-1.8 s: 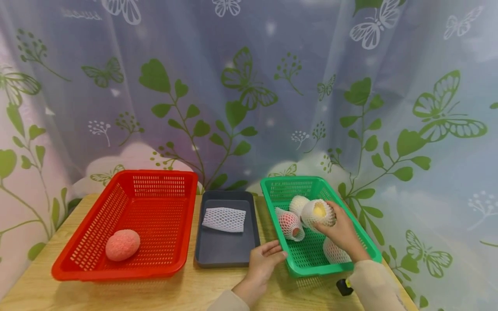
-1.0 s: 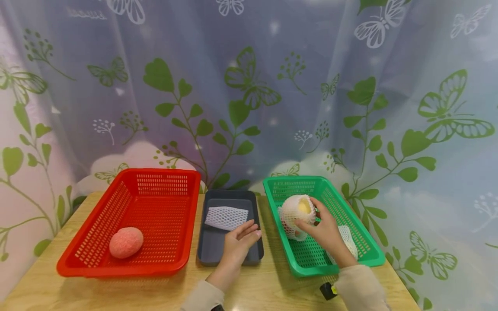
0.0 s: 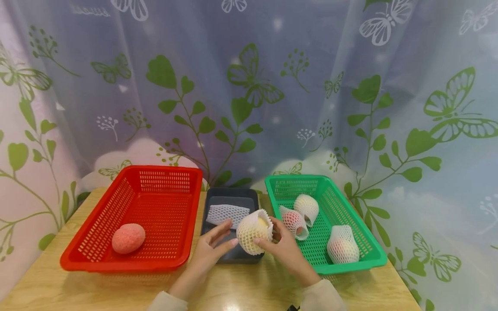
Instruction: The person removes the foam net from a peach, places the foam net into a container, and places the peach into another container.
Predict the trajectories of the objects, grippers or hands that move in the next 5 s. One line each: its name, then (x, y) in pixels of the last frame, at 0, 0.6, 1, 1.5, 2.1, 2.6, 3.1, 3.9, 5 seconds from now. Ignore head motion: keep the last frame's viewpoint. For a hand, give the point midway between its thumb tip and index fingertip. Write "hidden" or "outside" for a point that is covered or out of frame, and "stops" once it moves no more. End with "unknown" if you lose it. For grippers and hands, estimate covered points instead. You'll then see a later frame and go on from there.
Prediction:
yellow and red peach: (254, 233) (241, 255) (238, 269) (236, 276) (235, 276) (232, 277) (238, 279) (240, 279) (242, 278)
white foam net: (254, 234) (240, 257) (237, 271) (236, 281) (235, 281) (234, 281) (236, 279) stops
left hand: (235, 226) (232, 245) (229, 260) (228, 270) stops
right hand: (261, 222) (247, 243) (242, 256) (239, 264) (239, 263) (238, 264) (242, 258) (244, 257) (247, 255)

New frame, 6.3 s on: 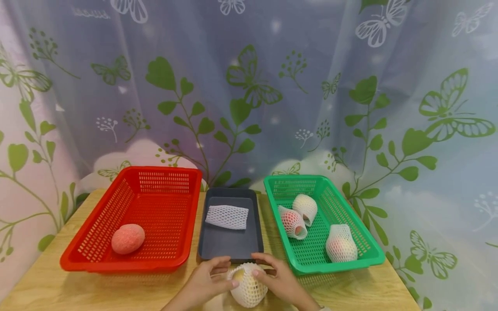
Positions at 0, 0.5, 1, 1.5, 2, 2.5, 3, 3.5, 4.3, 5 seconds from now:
yellow and red peach: (248, 284) (247, 284) (244, 277) (243, 277) (246, 277) (249, 280) (251, 282) (242, 276) (237, 276) (245, 278)
white foam net: (248, 285) (246, 285) (241, 278) (240, 277) (243, 277) (249, 281) (250, 283) (237, 278) (235, 277) (243, 278)
left hand: (235, 263) (244, 271) (233, 266) (226, 262) (231, 261) (237, 261) (240, 263) (217, 270) (228, 263) (236, 261)

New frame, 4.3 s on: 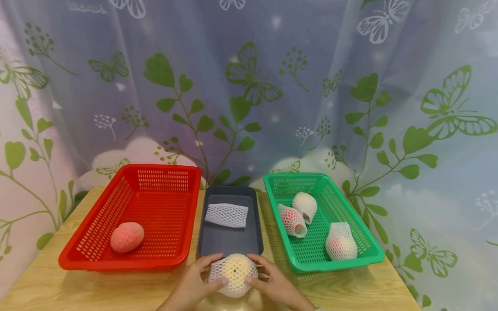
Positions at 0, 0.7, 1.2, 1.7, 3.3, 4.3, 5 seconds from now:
yellow and red peach: (237, 275) (245, 277) (286, 295) stops
white foam net: (234, 276) (242, 277) (286, 295) stops
left hand: (227, 261) (236, 260) (226, 238) (190, 227) (201, 231) (277, 271) (280, 280)
right hand: (247, 260) (251, 254) (273, 232) (307, 227) (316, 237) (294, 284) unknown

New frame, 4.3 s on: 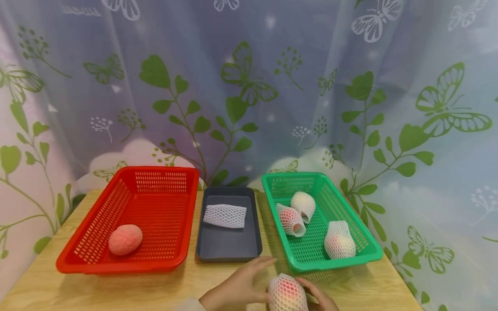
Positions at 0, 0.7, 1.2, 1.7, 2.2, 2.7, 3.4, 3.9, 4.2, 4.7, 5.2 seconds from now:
yellow and red peach: (288, 295) (286, 295) (271, 285) (252, 266) (245, 255) (242, 249) (234, 249) (229, 249) (226, 247) (216, 240) (190, 231)
white foam net: (288, 295) (287, 295) (272, 285) (253, 265) (245, 255) (246, 249) (239, 248) (233, 249) (233, 248) (234, 242) (239, 233)
left hand: (276, 270) (279, 279) (264, 268) (245, 252) (236, 244) (227, 238) (228, 240) (226, 244) (223, 239) (214, 232) (189, 223)

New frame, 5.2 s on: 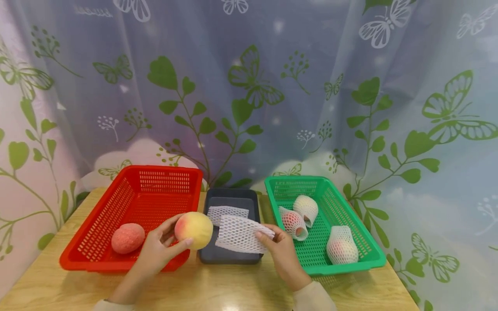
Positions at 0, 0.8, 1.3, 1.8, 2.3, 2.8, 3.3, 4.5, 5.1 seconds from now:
yellow and red peach: (194, 231) (162, 238) (163, 243) stops
white foam net: (242, 235) (228, 227) (225, 237) stops
left hand: (192, 223) (167, 229) (168, 234) (169, 239) (169, 239) (168, 236) (169, 231) (230, 214) (276, 237)
right hand: (256, 226) (241, 219) (237, 227) (236, 229) (236, 228) (236, 226) (235, 220) (284, 191) (290, 199)

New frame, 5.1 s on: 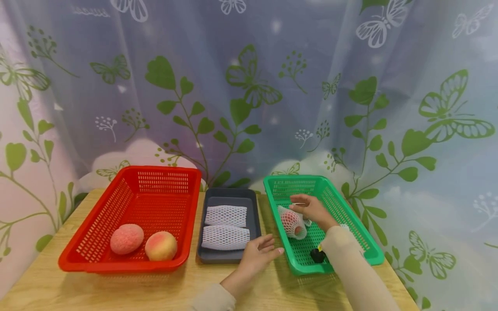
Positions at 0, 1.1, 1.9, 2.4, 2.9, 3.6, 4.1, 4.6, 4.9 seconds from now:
pink peach: (291, 222) (291, 221) (292, 218) (294, 209) (287, 211) (241, 257) (234, 278) stops
white foam net: (292, 223) (291, 222) (292, 219) (294, 209) (284, 210) (238, 256) (231, 276) stops
left hand: (276, 237) (286, 247) (285, 246) (270, 234) (248, 225) (229, 245) (226, 268) (225, 273) (223, 274)
right hand: (289, 199) (283, 214) (287, 210) (289, 201) (279, 204) (237, 249) (233, 266) (237, 264) (237, 261)

